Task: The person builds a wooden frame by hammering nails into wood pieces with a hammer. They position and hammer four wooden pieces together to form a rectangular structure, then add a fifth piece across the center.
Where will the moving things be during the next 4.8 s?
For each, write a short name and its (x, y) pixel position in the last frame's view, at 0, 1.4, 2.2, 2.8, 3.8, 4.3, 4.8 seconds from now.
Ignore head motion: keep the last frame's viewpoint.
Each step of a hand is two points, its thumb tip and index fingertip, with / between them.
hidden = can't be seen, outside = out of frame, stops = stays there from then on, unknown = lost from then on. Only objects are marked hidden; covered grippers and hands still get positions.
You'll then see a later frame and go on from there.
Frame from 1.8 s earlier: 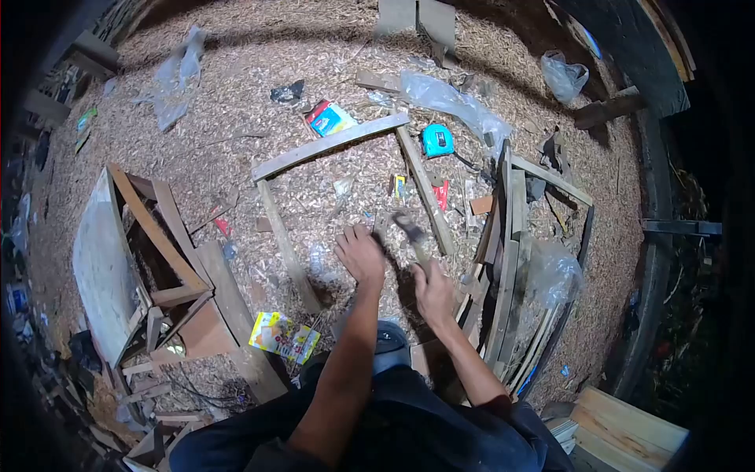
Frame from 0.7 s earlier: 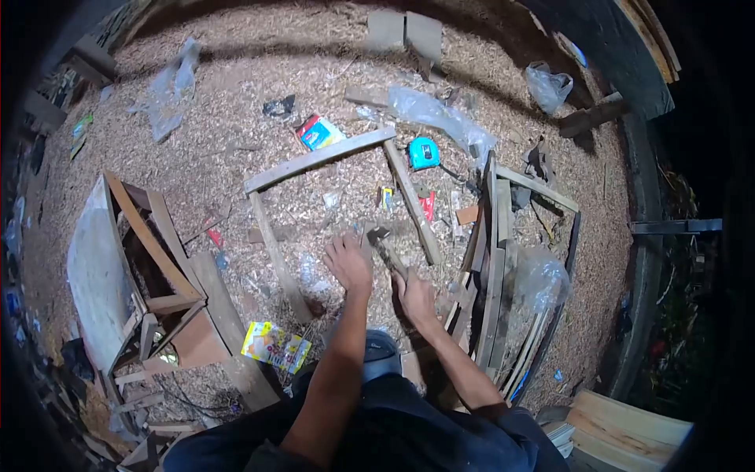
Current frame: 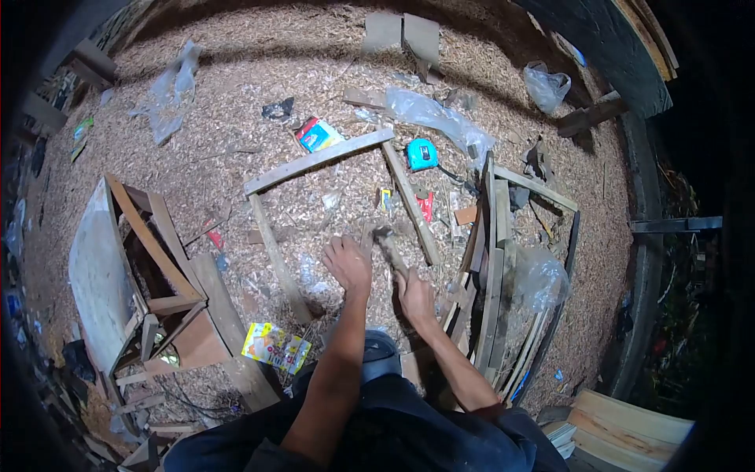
hammer with wooden handle: (395, 260) (415, 253) (422, 271) (404, 258) (423, 251) (422, 272) (393, 272)
flat wooden slat: (365, 271) (370, 277) (371, 281) (369, 275) (365, 267) (358, 273) (341, 284)
left hand: (356, 244)/(352, 243) (354, 243)/(350, 243) (355, 243)/(348, 242) (352, 245)/(349, 245) (378, 248)/(364, 249) (369, 250)/(353, 249) (329, 225)/(354, 231)
right hand: (399, 274)/(411, 276) (410, 274)/(418, 274) (402, 279)/(409, 279) (403, 276)/(413, 280) (418, 269)/(419, 276) (416, 291)/(420, 295) (392, 290)/(401, 289)

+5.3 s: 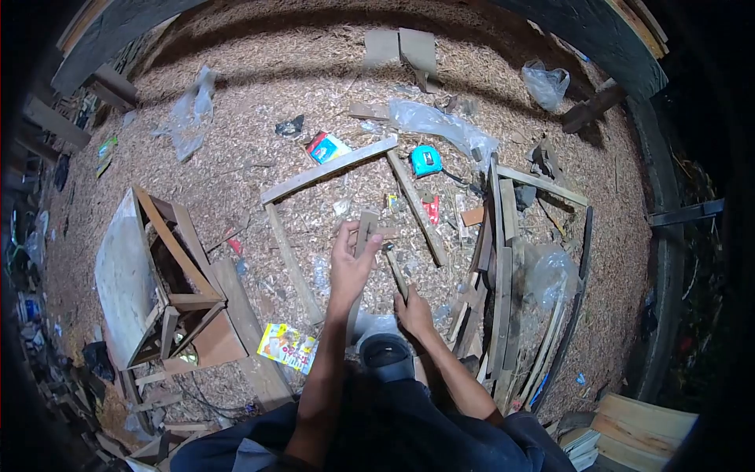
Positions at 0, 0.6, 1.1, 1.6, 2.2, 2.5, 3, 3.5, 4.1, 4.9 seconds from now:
hammer with wooden handle: (398, 274) (425, 287) (410, 285) (415, 295) stops
flat wooden slat: (356, 277) (343, 316) (314, 276) (309, 293) (338, 296) (343, 297) (332, 304) stops
long thin wooden strip: hidden hidden hidden hidden (520, 230) (520, 230) (520, 230) (520, 230) (504, 253) (500, 246)
left hand: (376, 234)/(368, 223) (411, 293)/(406, 275) (290, 209)/(286, 201) (277, 228)/(266, 221) (326, 235)/(315, 232) (329, 234)/(317, 227) (306, 239)/(311, 234) (289, 235)/(296, 231) (284, 237)/(291, 234) (280, 239)/(289, 236)
right hand: (397, 294)/(407, 292) (419, 304)/(424, 307) (414, 301)/(423, 297) (464, 240)/(467, 240) (485, 227)/(487, 223) (486, 225)/(488, 225) (479, 225)/(483, 221) (463, 225)/(466, 221) (502, 219)/(501, 214) (474, 252)/(470, 238)

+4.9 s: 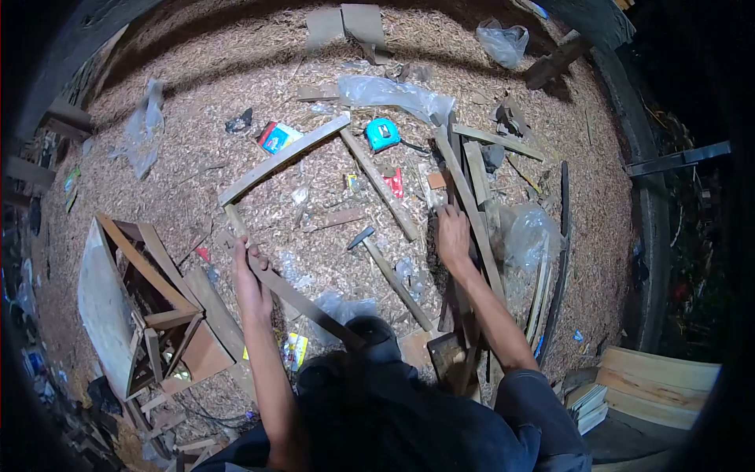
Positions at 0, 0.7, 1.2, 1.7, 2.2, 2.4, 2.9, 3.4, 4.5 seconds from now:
flat wooden slat: (297, 300) (296, 294) (302, 287) (297, 286) (324, 266) (338, 269) (345, 269) (349, 269) (356, 270)
left hand: (237, 240)/(247, 235) (242, 238)/(254, 237) (277, 254)/(282, 252) (245, 273)/(253, 264) (253, 296)/(253, 291) (259, 309)/(267, 301) (281, 318)/(280, 312) (288, 317)/(280, 310) (288, 315)/(282, 312)
right hand: (445, 221)/(439, 207) (412, 194)/(408, 185) (402, 187)/(403, 181) (422, 192)/(412, 209) (409, 212)/(407, 220) (414, 207)/(415, 216) (419, 212)/(415, 217) (428, 213)/(422, 218) (432, 216)/(429, 222)

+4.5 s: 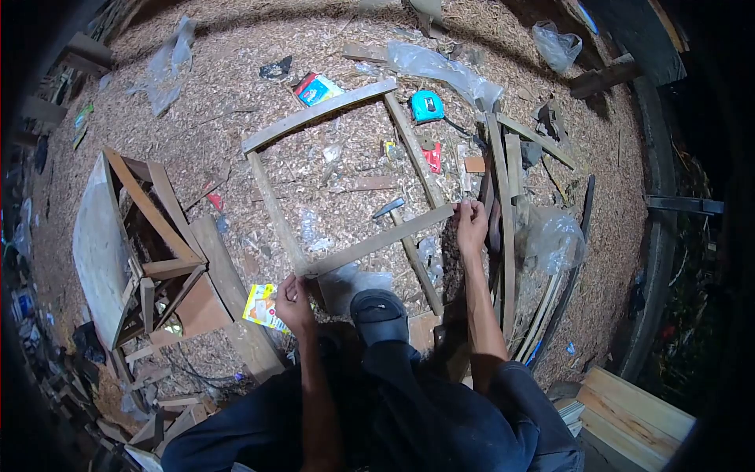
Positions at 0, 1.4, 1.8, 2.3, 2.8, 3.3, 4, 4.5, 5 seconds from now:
hammer with wooden handle: (413, 254) (413, 254) (413, 254) (413, 254) (413, 254) (419, 251) (419, 249) (421, 252) (453, 252)
left hand: (299, 278)/(293, 274) (295, 275)/(289, 270) (297, 273)/(288, 268) (420, 216)/(419, 208) (440, 212)/(439, 209) (441, 202)/(440, 200) stops
right hand: (465, 200)/(460, 205) (462, 197)/(457, 201) (465, 198)/(460, 200) (431, 215)/(425, 215) (444, 227)/(439, 224) (423, 271)/(433, 262) (419, 262)/(429, 256) (420, 268)/(431, 258) (464, 285)/(474, 272)

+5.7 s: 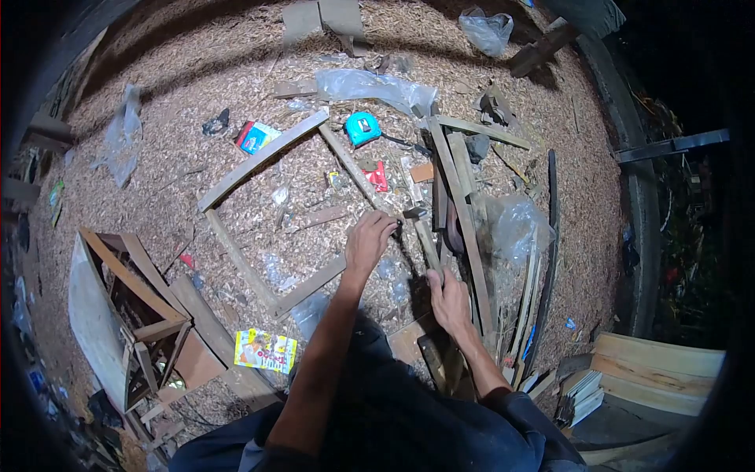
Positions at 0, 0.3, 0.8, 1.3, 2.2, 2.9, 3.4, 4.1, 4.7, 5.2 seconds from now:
hammer with wooden handle: (427, 245) (427, 243) (424, 244) (439, 247) (408, 198) (375, 190) (369, 236) (360, 226) (366, 226) (360, 230)
flat wooden slat: (335, 268) (335, 267) (336, 265) (337, 266) (352, 252) (304, 262) (302, 266) (293, 276) (295, 272) (301, 265)
left hand: (394, 225)/(393, 220) (393, 225)/(392, 221) (393, 224)/(393, 220) (395, 231)/(386, 214) (377, 241)/(362, 221) (315, 262)/(302, 251) (316, 239)/(307, 235) (312, 215)/(301, 210) (305, 205)/(296, 201) (306, 204)/(299, 199)
right hand: (431, 273)/(436, 276) (430, 270)/(437, 274) (431, 267)/(437, 272) (434, 268)/(435, 270) (384, 220)/(398, 208) (369, 210)/(374, 215) (374, 262)/(378, 247) (369, 247)/(378, 243) stops

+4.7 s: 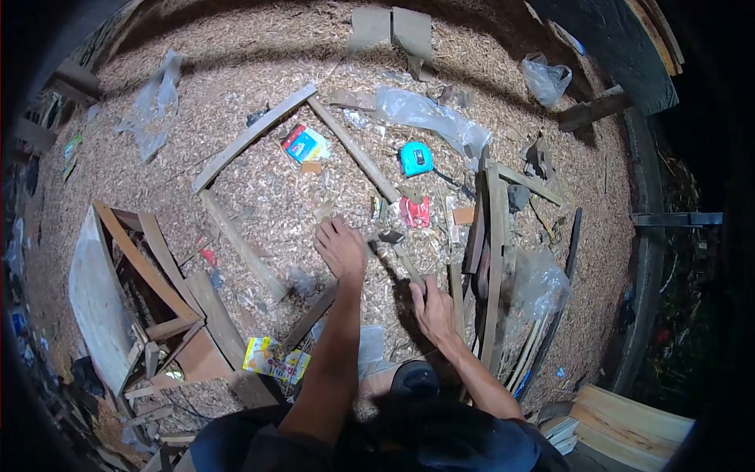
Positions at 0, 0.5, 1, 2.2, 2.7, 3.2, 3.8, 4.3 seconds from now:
flat wooden slat: (328, 295) (336, 290) (336, 288) (355, 277) stops
left hand: (347, 228)/(338, 221) (348, 226)/(342, 220) (346, 228)/(340, 220) (360, 196)/(358, 189) (356, 183)/(350, 181) (368, 237)/(368, 229) stops

